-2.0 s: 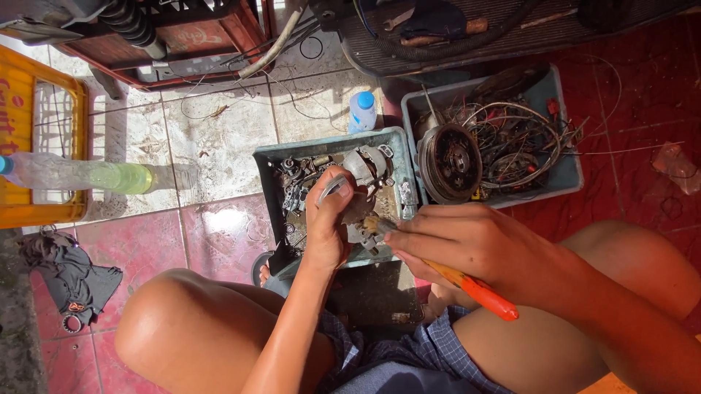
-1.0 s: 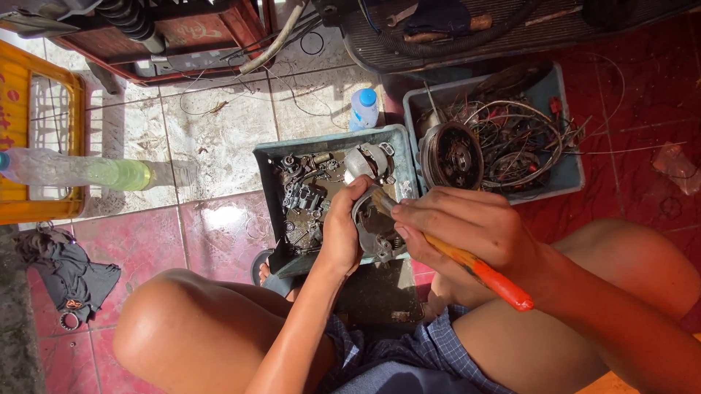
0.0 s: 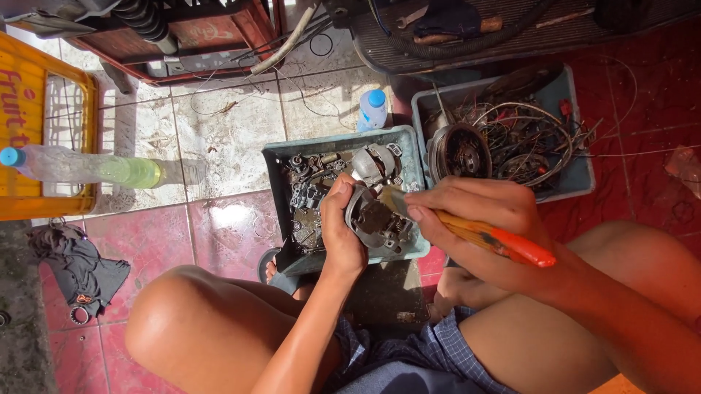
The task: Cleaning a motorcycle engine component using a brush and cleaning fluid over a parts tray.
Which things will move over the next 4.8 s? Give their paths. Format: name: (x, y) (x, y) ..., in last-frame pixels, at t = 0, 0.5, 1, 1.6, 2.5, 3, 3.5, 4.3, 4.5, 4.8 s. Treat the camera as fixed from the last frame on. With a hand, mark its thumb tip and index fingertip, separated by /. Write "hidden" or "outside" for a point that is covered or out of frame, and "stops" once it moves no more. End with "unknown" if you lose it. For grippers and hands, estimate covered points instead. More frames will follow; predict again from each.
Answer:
paintbrush with orange-tipped handle: (466, 229) (437, 240) (427, 235) (419, 226) (426, 209) (428, 204) (421, 207) (427, 212) (409, 231) (408, 240)
grey metal engine housing: (376, 220) (361, 206) (355, 201) (344, 195) (354, 198) (353, 200) (357, 204) (362, 205) (359, 193) (360, 193)
left hand: (345, 185)/(352, 203) (334, 184)/(348, 193) (328, 180)/(341, 191) (317, 172)/(329, 186) (323, 174)/(329, 189) (327, 172)/(337, 170) (332, 175)/(331, 191) (341, 171)/(336, 190) (341, 169)/(335, 186) (329, 176)/(338, 188)
right hand: (417, 210)/(409, 204) (390, 231)/(372, 219) (376, 227)/(360, 216) (375, 218)/(359, 205) (384, 197)/(375, 184) (379, 204)/(366, 200) (374, 199)/(371, 191) (380, 198)/(369, 187) (370, 222)/(364, 211) (376, 234)/(367, 222)

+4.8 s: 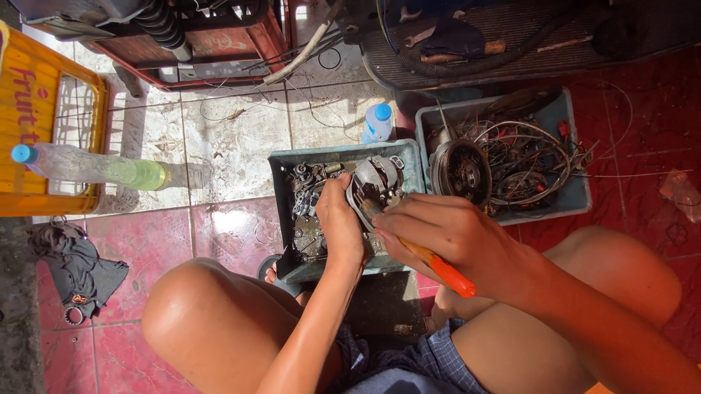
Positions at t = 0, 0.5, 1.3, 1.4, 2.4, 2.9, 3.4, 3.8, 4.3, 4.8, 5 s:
paintbrush with orange-tipped handle: (416, 250) (416, 239) (412, 232) (416, 231) (422, 223) (419, 212) (412, 225) (416, 237) (405, 243) (413, 238) (418, 240)
grey metal engine housing: (366, 202) (363, 203) (362, 206) (360, 206) (358, 207) (359, 210) (364, 211) (362, 211) (363, 211) (357, 207) (345, 208)
left hand: (336, 185)/(345, 197) (334, 187)/(349, 185) (331, 192)/(333, 212) (332, 192)/(335, 212) (331, 189)/(332, 211) (333, 189)/(330, 214) (338, 191)/(333, 214) (336, 191)/(333, 214) (335, 192)/(332, 213) (331, 185)/(334, 207) (320, 187)/(335, 186)
right hand: (386, 242)/(377, 230) (387, 235)/(385, 232) (392, 232)/(390, 240) (393, 222)/(388, 235) (395, 223)/(397, 233) (401, 207)/(400, 220) (404, 226)/(405, 236) (389, 235)/(395, 251) (387, 237)/(406, 255) (391, 235)/(397, 249) (392, 230)/(407, 250)

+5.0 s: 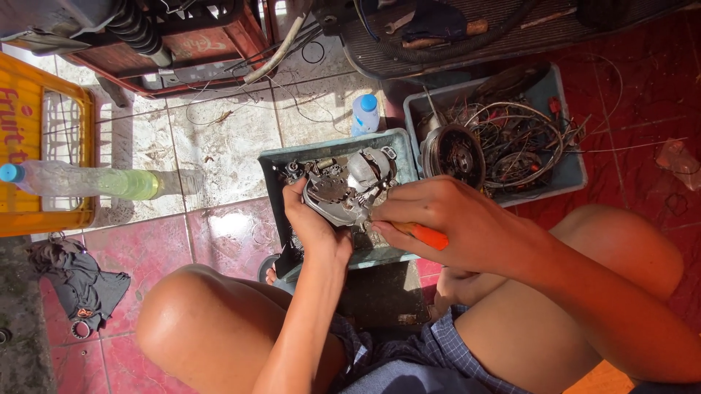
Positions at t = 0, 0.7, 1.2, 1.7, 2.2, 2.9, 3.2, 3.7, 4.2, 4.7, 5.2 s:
paintbrush with orange-tipped handle: (404, 228) (387, 237) (382, 260) (394, 236) (424, 213) (425, 215) (448, 210) (435, 226) (427, 241) (440, 236) (461, 234)
grey metal engine housing: (334, 201) (336, 196) (333, 190) (333, 190) (359, 200) (361, 213) (370, 220) (363, 218) (352, 211) stops
left hand: (307, 182)/(323, 180) (311, 179)/(337, 177) (303, 173)/(331, 172) (300, 169)/(328, 169) (297, 177)/(357, 187) (306, 158)/(350, 188) (321, 160)/(350, 199) (318, 165)/(353, 188) (303, 170)/(341, 190) (301, 173)/(333, 201) (296, 178)/(329, 204)
right hand: (377, 220)/(394, 239) (360, 227)/(362, 235) (357, 239)/(351, 234) (360, 233)/(365, 241) (378, 203)/(368, 205) (393, 207)/(396, 221) (401, 206)/(390, 199) (389, 223)/(384, 216) (383, 239)/(377, 240) (387, 234)/(381, 229) (396, 225)/(392, 219)

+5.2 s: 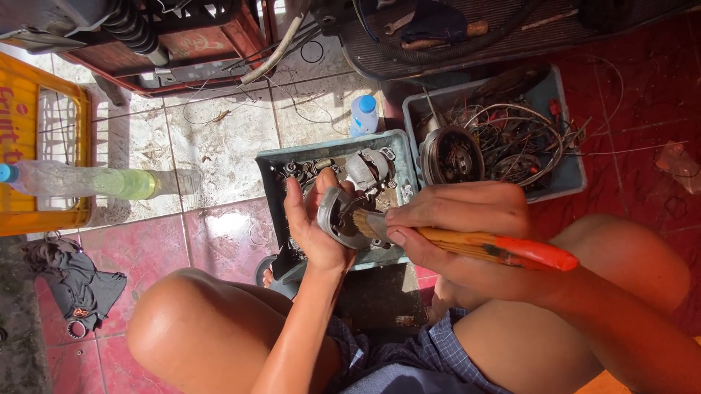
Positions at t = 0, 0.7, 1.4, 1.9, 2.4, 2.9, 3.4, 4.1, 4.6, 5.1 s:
paintbrush with orange-tipped handle: (460, 242) (433, 209) (414, 218) (419, 217) (394, 240) (398, 234) (403, 231) (401, 257) (453, 245) (438, 247)
grey metal engine housing: (345, 217) (330, 211) (334, 209) (321, 209) (324, 206) (327, 205) (328, 209) (332, 205) (363, 231) (366, 233)
left hand: (293, 181)/(327, 208) (269, 200)/(307, 212) (270, 210)/(310, 211) (251, 212)/(294, 209) (255, 200)/(301, 206) (262, 196)/(303, 204) (261, 203)/(302, 210) (268, 197)/(306, 195) (318, 174)/(348, 207) (323, 176)/(348, 210)
right hand: (394, 231)/(390, 225) (387, 198)/(384, 207) (376, 203)/(379, 213) (376, 198)/(375, 211) (368, 227)/(370, 239) (366, 222)/(372, 232) (368, 219)/(376, 234) (365, 253)/(364, 251) (390, 235)/(388, 227) (384, 240)/(380, 227)

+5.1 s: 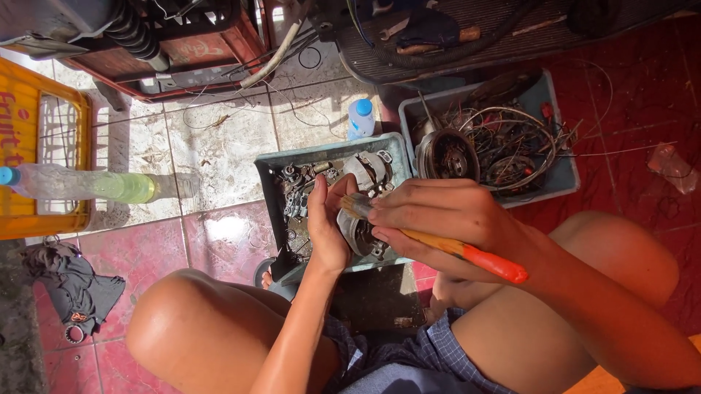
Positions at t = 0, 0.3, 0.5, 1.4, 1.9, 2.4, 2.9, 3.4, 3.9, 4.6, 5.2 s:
paintbrush with orange-tipped handle: (432, 241) (443, 221) (453, 226) (437, 230) (439, 240) (435, 218) (414, 241) (410, 228) (409, 234) (426, 208) (453, 172)
grey metal engine housing: (363, 232) (365, 228) (362, 229) (350, 219) (345, 213) (348, 215) (338, 203) (337, 210) (338, 210) (332, 213) (340, 212)
left hand: (320, 176)/(345, 210) (314, 190)/(349, 215) (316, 197)/(349, 214) (302, 204)/(341, 212) (280, 188)/(326, 191) (284, 188)/(332, 184) (280, 191)/(321, 185) (277, 201)/(317, 208) (275, 199)/(315, 209) (272, 200)/(312, 205) (294, 178)/(334, 181)
right hand: (379, 235)/(375, 222) (390, 217)/(388, 211) (392, 233)/(389, 221) (389, 233)/(380, 232) (382, 242)/(379, 230) (384, 214)/(378, 210) (372, 241)/(367, 231) (373, 224)/(374, 236) (378, 225)/(377, 236) (380, 192)/(380, 206) (419, 154)/(426, 192)

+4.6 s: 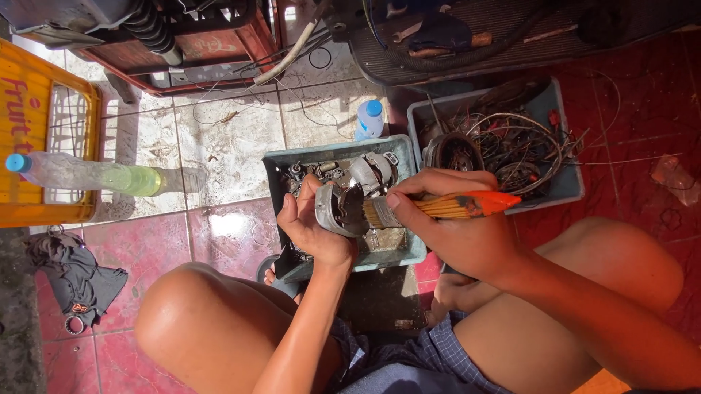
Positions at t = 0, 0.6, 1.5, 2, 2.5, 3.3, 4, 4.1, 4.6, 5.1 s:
paintbrush with orange-tipped handle: (438, 207) (465, 173) (375, 263) (468, 235) (451, 234) (443, 231) (440, 152) (433, 149) (390, 129) (403, 110)
grey metal engine housing: (342, 210) (350, 209) (338, 206) (357, 220) (375, 232) (380, 232) (342, 198) (332, 192) (331, 194) (336, 187)
small plastic bottle with blue cap and blue label: (369, 120) (369, 120) (369, 120) (369, 120) (369, 120) (369, 120) (369, 120) (369, 120) (366, 118) (373, 92)
left hand: (283, 195)/(322, 202) (306, 174)/(344, 178) (283, 177)/(348, 175) (305, 174)/(375, 193) (364, 171)/(388, 207) (354, 167)/(392, 206) (314, 171)/(347, 169) (303, 172)/(335, 164) (295, 179)/(322, 162) (293, 173)/(320, 156)
right hand: (393, 189)/(392, 204) (432, 154)/(437, 192) (356, 252)/(362, 235) (460, 220)/(417, 209) (414, 234)/(402, 231) (410, 231)/(405, 230) (421, 135)/(406, 138) (412, 142)/(406, 141) (367, 128)/(380, 111) (390, 101)/(401, 107)

